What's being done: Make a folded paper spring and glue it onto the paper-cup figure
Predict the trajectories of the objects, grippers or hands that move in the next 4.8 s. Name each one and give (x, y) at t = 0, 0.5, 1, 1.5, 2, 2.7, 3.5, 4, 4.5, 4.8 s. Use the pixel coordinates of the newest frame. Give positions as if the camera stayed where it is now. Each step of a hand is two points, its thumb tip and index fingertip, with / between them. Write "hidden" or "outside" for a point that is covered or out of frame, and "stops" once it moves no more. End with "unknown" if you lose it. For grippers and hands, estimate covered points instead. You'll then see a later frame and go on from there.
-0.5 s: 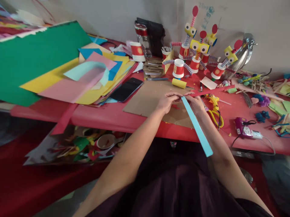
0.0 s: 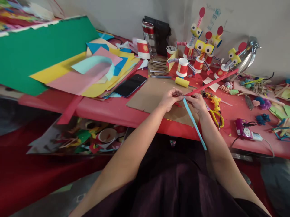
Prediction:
red and light-blue paper strip spring: (184, 97) (181, 92) (182, 93) stops
left hand: (184, 99)/(182, 94) (182, 92)/(180, 90) stops

